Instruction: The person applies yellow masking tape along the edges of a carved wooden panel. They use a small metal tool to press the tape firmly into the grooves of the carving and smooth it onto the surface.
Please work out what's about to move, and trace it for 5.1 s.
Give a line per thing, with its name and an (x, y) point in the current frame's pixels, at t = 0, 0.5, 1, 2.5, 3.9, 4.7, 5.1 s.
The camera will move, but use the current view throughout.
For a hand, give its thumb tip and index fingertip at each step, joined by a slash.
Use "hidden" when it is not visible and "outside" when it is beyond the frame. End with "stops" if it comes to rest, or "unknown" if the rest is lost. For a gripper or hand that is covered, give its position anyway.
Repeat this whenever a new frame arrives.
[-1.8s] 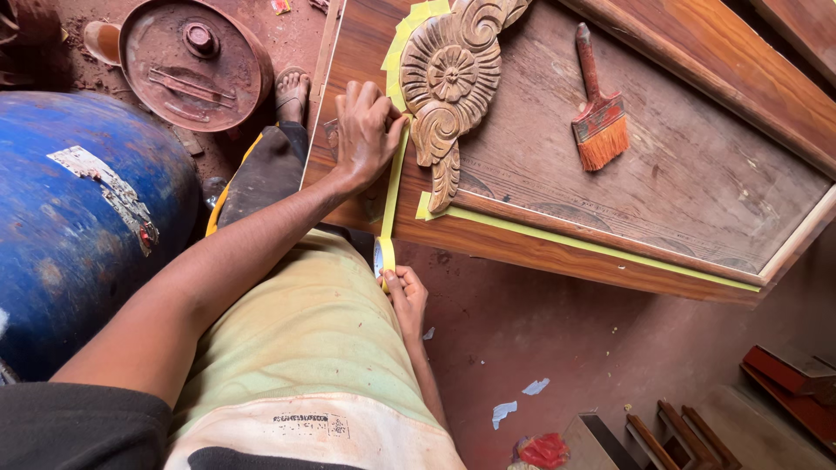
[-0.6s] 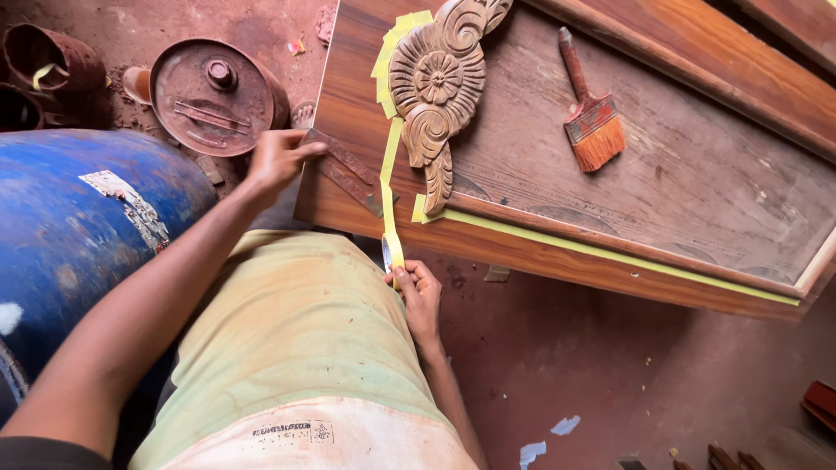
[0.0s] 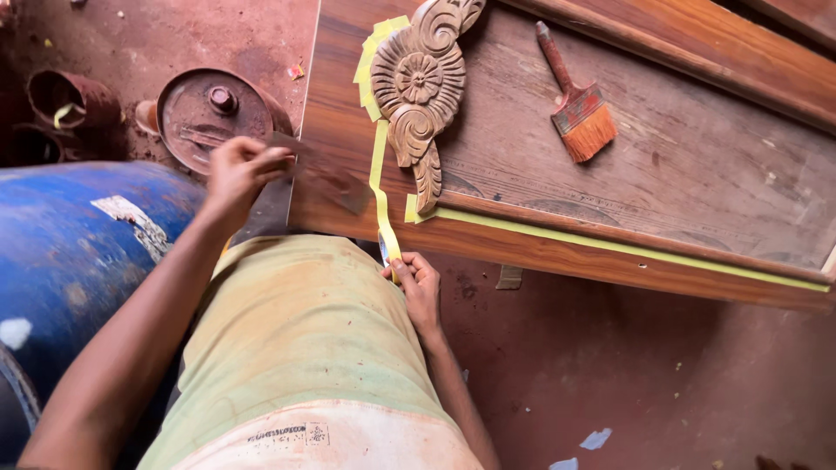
roll of yellow masking tape: (389, 252) (391, 252) (400, 245) (416, 210) (424, 178) (417, 188) (420, 187)
flat rusty slotted metal blade: (323, 172) (363, 116) (366, 118) (335, 184) stops
left hand: (284, 148)/(274, 151) (340, 79)/(336, 84) (366, 126)/(371, 117) (372, 152)/(374, 151) (374, 112)/(356, 96) (350, 94)/(333, 93) (324, 155)/(310, 162)
right hand: (395, 261)/(389, 262) (398, 257)/(392, 259) (406, 250)/(399, 254) (419, 236)/(414, 233) (427, 198)/(424, 193) (422, 205)/(419, 202) (425, 203)/(421, 201)

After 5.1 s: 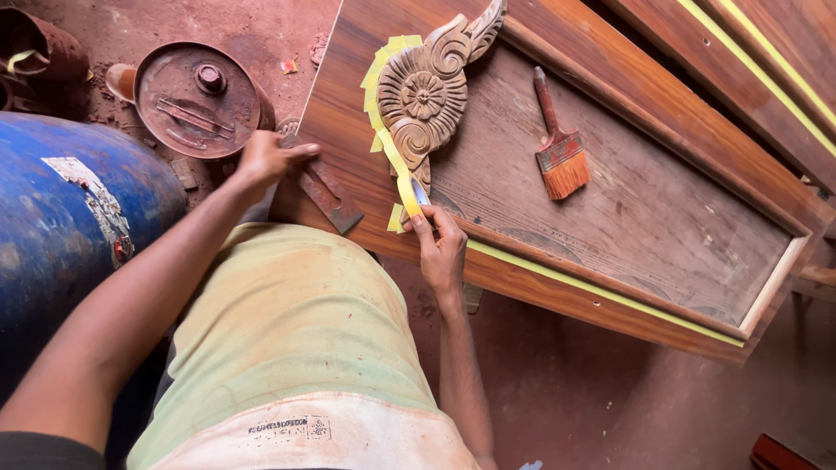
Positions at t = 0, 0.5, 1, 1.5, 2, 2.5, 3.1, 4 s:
roll of yellow masking tape: (413, 197) (410, 205) (410, 204) (414, 193) (404, 168) (502, 185) (408, 244) (398, 258)
flat rusty slotted metal blade: (321, 184) (326, 99) (350, 88) (354, 95) (344, 94) (325, 174) (336, 193) (336, 193)
left hand: (316, 151)/(300, 156) (328, 56)/(329, 65) (352, 50)/(354, 59) (359, 76)/(360, 82) (341, 78)/(334, 66) (326, 152)/(319, 143) (373, 164)/(383, 183) (375, 170)/(376, 167)
right hand: (416, 213)/(412, 210) (416, 218)/(410, 215) (414, 218)/(410, 214) (421, 207)/(414, 207) (422, 171)/(411, 173) (510, 208)/(499, 207) (416, 270)/(407, 262) (401, 281)/(398, 269)

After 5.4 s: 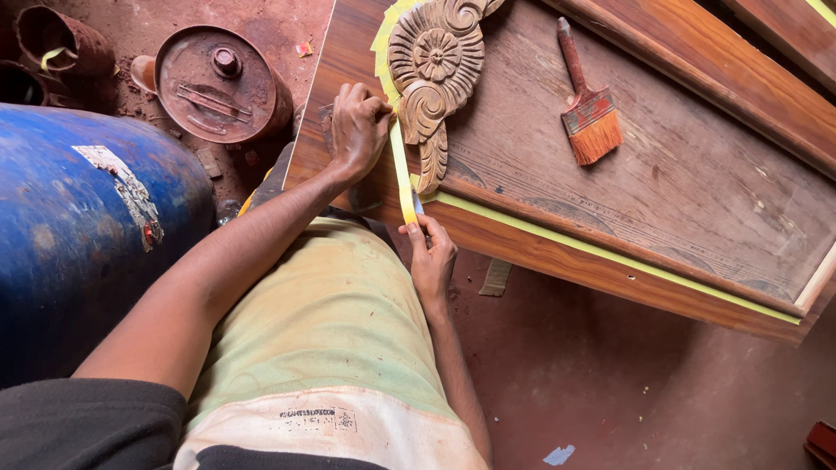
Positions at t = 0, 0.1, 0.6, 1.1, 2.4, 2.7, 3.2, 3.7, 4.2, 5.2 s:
roll of yellow masking tape: (411, 210) (411, 210) (410, 209) (409, 205) (415, 204) (415, 203) (409, 201) (412, 200) (416, 193) (529, 182)
flat rusty slotted metal blade: (349, 161) (349, 161) (349, 161) (349, 161) (320, 129) (330, 99) (338, 111) (366, 95) (366, 92) (346, 149)
left hand: (391, 114)/(385, 114) (391, 112)/(381, 109) (400, 138)/(364, 80) (377, 75)/(351, 57) (264, 98)/(262, 99) (276, 49)/(270, 43) (328, 82)/(321, 75) (356, 68)/(356, 61) (359, 68)/(358, 60) (340, 124)/(313, 99)
right hand: (412, 223)/(410, 215) (413, 221)/(410, 215) (411, 221)/(409, 214) (411, 220)/(407, 213) (420, 214)/(415, 209) (421, 214)/(414, 209) (407, 215)/(403, 217) (412, 211)/(402, 216) (420, 198)/(409, 205) (537, 203)/(515, 206)

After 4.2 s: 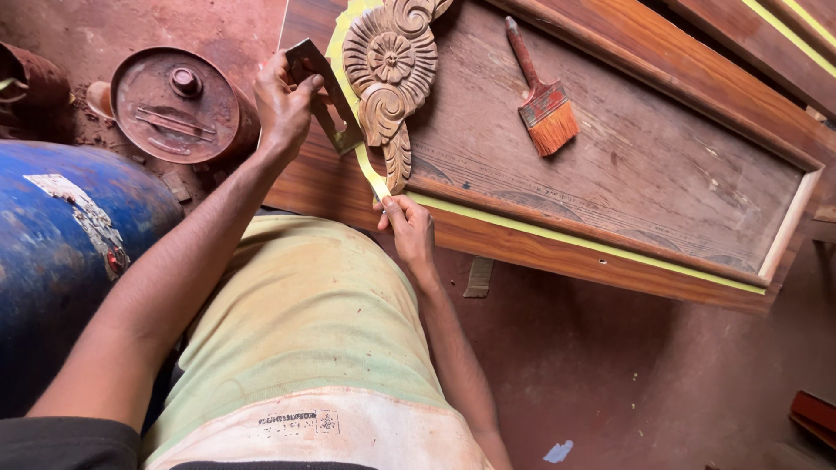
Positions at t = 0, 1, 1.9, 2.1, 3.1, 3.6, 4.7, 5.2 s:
roll of yellow masking tape: (383, 195) (489, 173) (366, 194) (372, 186) (378, 171) (377, 171) (374, 193) (378, 197)
flat rusty slotted metal blade: (324, 98) (310, 156) (307, 150) stops
left hand: (317, 76)/(315, 69) (302, 133)/(273, 109) (353, 157)/(355, 156) (350, 136)/(347, 138) (359, 127)/(351, 131) (361, 128)/(345, 123) (361, 138)/(359, 129) (342, 146)/(363, 130)
right hand: (387, 199)/(377, 207) (498, 193)/(478, 198) (362, 218)/(363, 215) (364, 205)/(363, 204) (377, 181)/(379, 181) (375, 185)/(376, 185) (375, 183)/(362, 188) (380, 189)/(367, 191)

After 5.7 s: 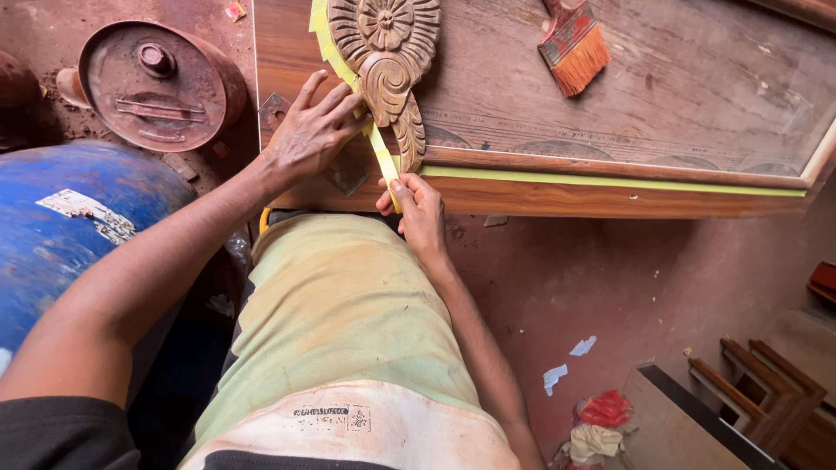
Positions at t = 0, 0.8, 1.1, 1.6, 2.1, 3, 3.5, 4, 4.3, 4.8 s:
roll of yellow masking tape: (393, 187) (383, 185) (381, 185) (383, 188) (383, 189) (389, 192) (395, 191) (398, 189) (400, 186) (488, 157)
flat rusty slotted metal blade: (313, 144) (313, 144) (313, 144) (313, 144) (313, 144) (313, 145) (279, 143) (335, 109) (344, 110) (309, 141)
left hand: (344, 139)/(370, 113) (340, 132)/(373, 124) (339, 134)/(373, 124) (341, 134)/(372, 119) (339, 148)/(376, 132) (280, 123)/(246, 104) (244, 123)/(244, 132) (312, 88)/(309, 86) (324, 92)/(321, 87) (273, 112)/(261, 108)
right hand: (395, 182)/(382, 182) (391, 180)/(375, 183) (390, 181)/(374, 183) (393, 183)/(377, 187) (392, 184)/(378, 188) (397, 183)/(383, 188) (405, 180)/(390, 186) (404, 178)/(390, 185) (411, 177)/(396, 183) (502, 178)/(488, 174)

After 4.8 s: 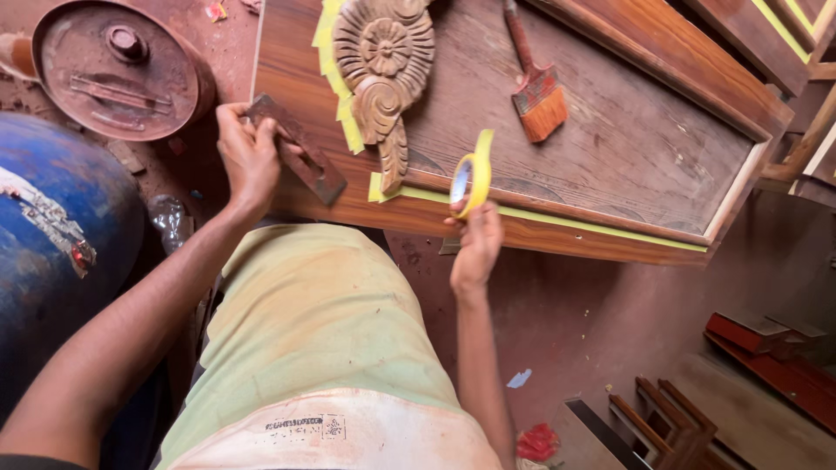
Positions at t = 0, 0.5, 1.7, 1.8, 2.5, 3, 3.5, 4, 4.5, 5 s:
roll of yellow masking tape: (469, 184) (400, 213) (412, 243) (410, 250) (416, 252) (411, 250) (411, 249) (402, 250) (401, 254) (397, 255)
left hand: (269, 116)/(257, 110) (298, 152)/(272, 121) (388, 192)/(385, 187) (377, 179)/(377, 176) (369, 147)/(353, 140) (368, 145)/(359, 136) (368, 144)/(359, 136) (352, 139)/(346, 128) (368, 148)/(351, 132) (372, 149)/(353, 130)
right hand: (480, 204)/(467, 200) (406, 237)/(397, 229) (423, 241)/(413, 243) (420, 247)/(411, 251) (423, 248)/(414, 252) (415, 246)/(409, 250) (416, 244)/(409, 248) (408, 246)/(400, 252) (407, 248)/(398, 253) (402, 249)/(392, 254)

